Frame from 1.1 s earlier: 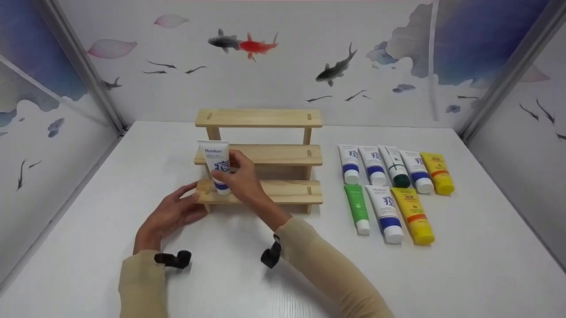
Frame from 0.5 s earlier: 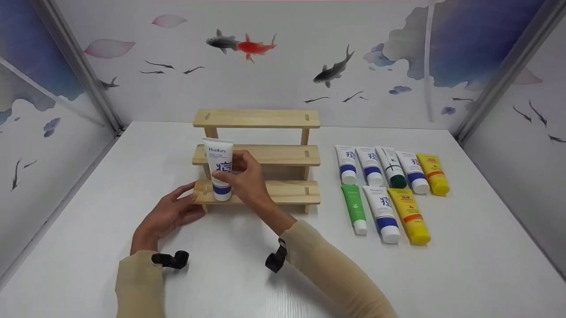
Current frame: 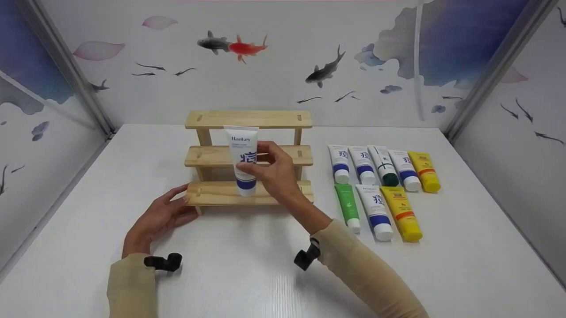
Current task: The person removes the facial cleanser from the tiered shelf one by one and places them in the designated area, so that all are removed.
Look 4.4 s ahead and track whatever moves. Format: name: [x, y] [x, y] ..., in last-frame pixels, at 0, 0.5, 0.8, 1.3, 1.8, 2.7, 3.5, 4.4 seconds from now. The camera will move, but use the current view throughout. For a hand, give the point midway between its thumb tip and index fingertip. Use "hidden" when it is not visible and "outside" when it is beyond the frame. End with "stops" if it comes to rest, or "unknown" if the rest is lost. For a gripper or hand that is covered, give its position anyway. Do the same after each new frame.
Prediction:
white and blue facial cleanser tube: [244, 159] [301, 158] [339, 153] [399, 149] [419, 160] [429, 197] [428, 209] [426, 214]
right hand: [248, 157] [305, 153] [344, 145] [406, 140] [429, 147] [436, 177] [432, 194] [430, 200]

